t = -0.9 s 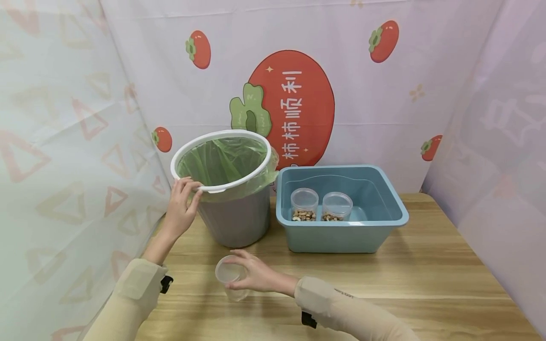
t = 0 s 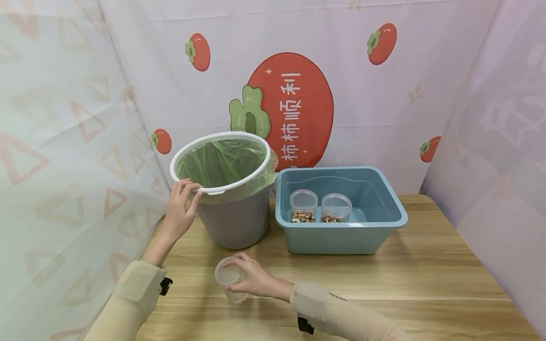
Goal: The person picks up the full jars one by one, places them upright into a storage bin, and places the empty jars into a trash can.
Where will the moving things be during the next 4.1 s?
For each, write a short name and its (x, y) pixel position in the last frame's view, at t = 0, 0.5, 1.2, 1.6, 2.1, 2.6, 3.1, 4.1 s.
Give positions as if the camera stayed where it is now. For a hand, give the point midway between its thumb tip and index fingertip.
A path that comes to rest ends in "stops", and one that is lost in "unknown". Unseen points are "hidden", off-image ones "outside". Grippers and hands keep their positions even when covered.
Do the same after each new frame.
empty clear plastic jar with lid: (231, 279) (238, 276) (247, 245) (255, 228) (263, 209) (267, 184) (258, 161) (251, 154)
right hand: (223, 280) (230, 271) (246, 236) (261, 217) (275, 194) (285, 166) (276, 140) (257, 139)

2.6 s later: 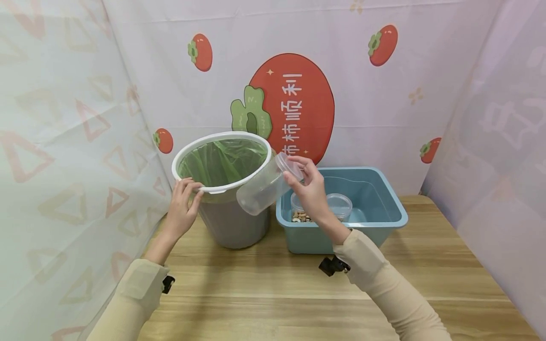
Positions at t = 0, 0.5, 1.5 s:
empty clear plastic jar with lid: (269, 184) (260, 161) (252, 153)
right hand: (287, 166) (278, 140) (259, 139)

